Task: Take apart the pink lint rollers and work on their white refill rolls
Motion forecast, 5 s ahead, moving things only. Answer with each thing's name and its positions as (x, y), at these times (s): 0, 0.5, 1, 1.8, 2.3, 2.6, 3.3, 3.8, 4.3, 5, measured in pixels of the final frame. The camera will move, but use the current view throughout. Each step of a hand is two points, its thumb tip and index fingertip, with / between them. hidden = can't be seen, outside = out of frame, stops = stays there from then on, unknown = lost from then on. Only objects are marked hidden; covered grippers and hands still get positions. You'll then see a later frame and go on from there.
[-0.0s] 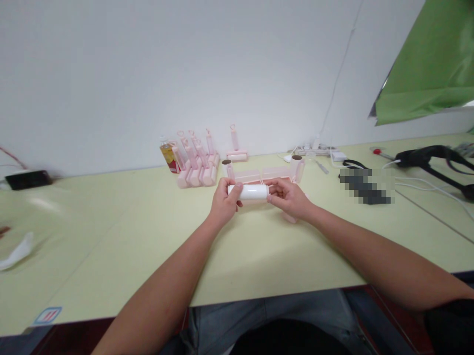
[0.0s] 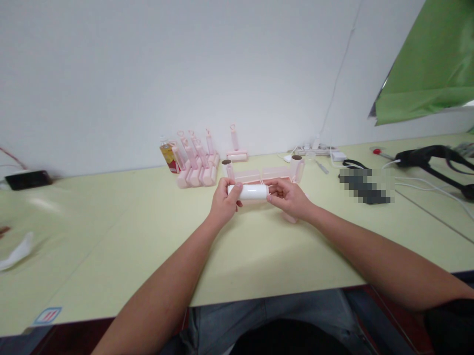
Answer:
white refill roll: (248, 192) (247, 192) (239, 185) (239, 185) (247, 192) (248, 194) (249, 197) (266, 190) (268, 189) (267, 186)
round pink end cap: (268, 192) (267, 193) (265, 211) (266, 214) stops
round pink end cap: hidden hidden hidden hidden hidden hidden hidden (246, 197) (254, 211) (255, 217)
left hand: (242, 183)/(236, 187) (237, 182)/(235, 188) (226, 178)/(225, 185) (227, 179)/(225, 185) (232, 180)/(234, 188) (229, 180)/(236, 188) (232, 182)/(236, 188) (249, 200)/(248, 204) (254, 214)/(256, 210) (256, 206)/(254, 188)
right hand: (268, 199)/(264, 186) (269, 201)/(264, 187) (269, 217)/(263, 213) unknown

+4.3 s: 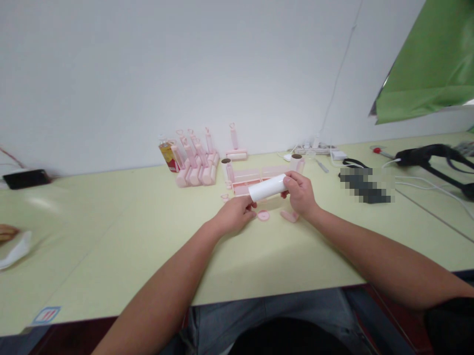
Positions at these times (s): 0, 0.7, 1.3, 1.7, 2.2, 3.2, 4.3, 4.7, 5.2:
white refill roll: (267, 187) (266, 185) (198, 174) (214, 184) (225, 188) stops
pink roller head bracket: (291, 214) (291, 214) (291, 214) (291, 214) (291, 214) (285, 204) (267, 218) (260, 202) (255, 192)
clear pink roller handle: hidden hidden hidden hidden hidden (295, 203) (281, 216) (281, 199) (285, 193)
left hand: (254, 213)/(255, 209) (256, 205)/(253, 187) (201, 170)/(184, 165) (219, 183)/(209, 177) (230, 188)/(221, 180) (255, 197)/(254, 199) (275, 216)/(279, 212) (269, 200)/(270, 199) (255, 199)/(252, 200)
right hand: (284, 178)/(281, 183) (283, 179)/(280, 182) (270, 193)/(266, 186) (269, 195)/(266, 190) (270, 192)/(268, 193) (297, 215)/(303, 212) (282, 229)/(281, 227) (284, 209)/(295, 209) (283, 201)/(296, 201)

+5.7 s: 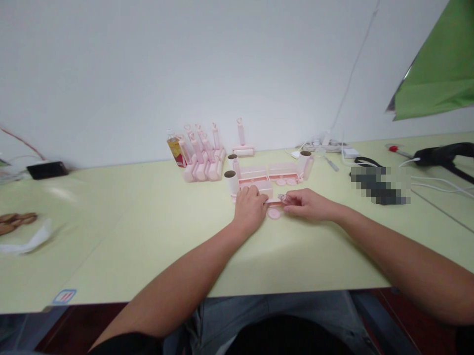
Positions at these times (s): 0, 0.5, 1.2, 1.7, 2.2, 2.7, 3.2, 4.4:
clear pink roller handle: (285, 198) (280, 202) (282, 199) (277, 198) (231, 180) (224, 193) (230, 192) (224, 194)
left hand: (268, 203)/(267, 201) (270, 209)/(264, 201) (263, 213)/(254, 208) (274, 205)/(267, 197) (223, 168)/(220, 172) (225, 178)/(222, 182) (231, 180)/(226, 182) (215, 171)/(214, 181)
right hand: (285, 210)/(295, 210) (280, 213)/(290, 213) (281, 208)/(284, 209) (279, 209)/(286, 210) (280, 207)/(274, 201) (280, 207)/(275, 203) (279, 208)/(276, 209) (252, 153)/(250, 148)

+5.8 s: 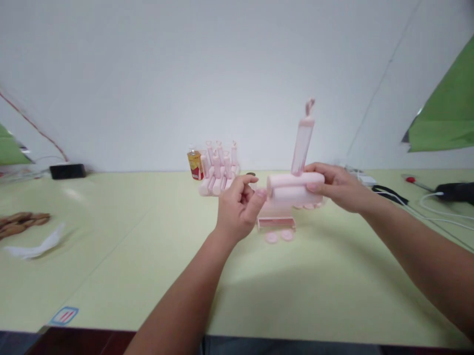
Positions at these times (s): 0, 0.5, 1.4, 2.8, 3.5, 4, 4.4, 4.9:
pink lint roller frame with heart-loop handle: (299, 163) (289, 204) (240, 201) (255, 210) (315, 249) (296, 240) (309, 271) (319, 275)
translucent pink roller cover: (296, 194) (313, 225) (321, 209) (313, 209) (321, 209) (331, 210) stops
white refill roll: hidden hidden (269, 191) (290, 206) (327, 213) (312, 221) (311, 232) (311, 233)
left hand: (264, 194)/(261, 187) (303, 214)/(298, 221) (260, 189)/(259, 194) (284, 204)/(275, 209) (310, 236)/(305, 228) (297, 214)/(293, 205) (306, 234)/(294, 224) (310, 234)/(290, 226)
right hand: (305, 187)/(298, 179) (317, 208)/(315, 194) (332, 214)/(319, 196) (323, 209)/(314, 201) (328, 222)/(311, 207) (305, 231)/(300, 215) (304, 246)/(294, 226) (306, 244)/(294, 230)

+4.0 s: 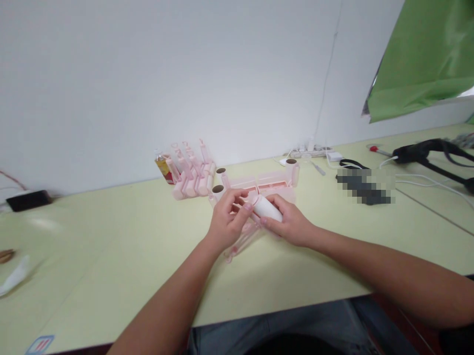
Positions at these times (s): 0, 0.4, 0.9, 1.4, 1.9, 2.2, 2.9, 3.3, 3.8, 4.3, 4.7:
pink lint roller frame with heart-loop handle: (249, 232) (260, 258) (271, 260) (270, 260) (267, 261) (267, 258) (260, 244) (258, 257) (254, 266) stops
white refill roll: (267, 210) (267, 221) (269, 221) (267, 221) (267, 220) (265, 212) (272, 202) (282, 197) (274, 201) (274, 207) (273, 211)
round pink end cap: hidden hidden hidden hidden hidden hidden (259, 193) (272, 181) (259, 194) (258, 205) (256, 208)
left hand: (251, 207)/(250, 198) (260, 224)/(251, 216) (266, 223)/(251, 218) (263, 218)/(247, 218) (262, 217)/(246, 217) (259, 213)/(245, 217) (263, 209)/(253, 206) (272, 222)/(268, 219) (272, 231)/(272, 233) (255, 213)/(252, 204) (263, 218)/(256, 208)
right hand: (261, 221)/(260, 206) (261, 235)/(254, 217) (266, 232)/(258, 221) (263, 229)/(255, 221) (262, 228)/(253, 217) (260, 222)/(254, 215) (269, 203)/(266, 198) (280, 191)/(277, 189) (271, 208)/(266, 196) (269, 215)/(263, 204) (269, 220)/(262, 209)

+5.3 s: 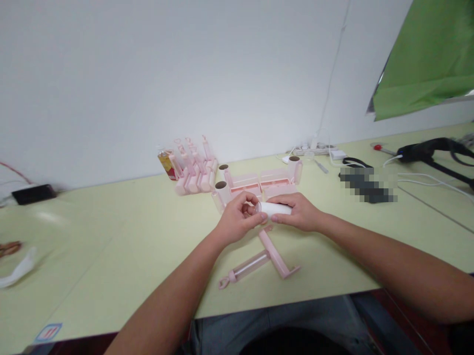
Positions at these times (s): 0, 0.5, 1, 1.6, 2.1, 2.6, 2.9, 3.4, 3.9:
white refill roll: (276, 210) (276, 205) (277, 200) (274, 208) (267, 202) (260, 198) (261, 197) (253, 190) (249, 186)
round pink end cap: (258, 208) (247, 210) (235, 255) stops
round pink end cap: hidden hidden hidden hidden (286, 210) (280, 204) (280, 204) (278, 197) (324, 248)
left hand: (267, 216)/(257, 206) (262, 206)/(250, 202) (256, 201)/(250, 202) (266, 213)/(258, 206) (254, 199)/(247, 205) (245, 192)/(239, 199) (247, 193)/(240, 198) (239, 190)/(234, 195) (235, 188)/(232, 193)
right hand: (272, 220)/(264, 208) (273, 213)/(267, 202) (273, 207)/(269, 197) (270, 216)/(265, 207) (276, 200)/(265, 197) (279, 205)/(264, 197) (279, 206)/(264, 195) (279, 201)/(271, 188) (281, 203)/(277, 205)

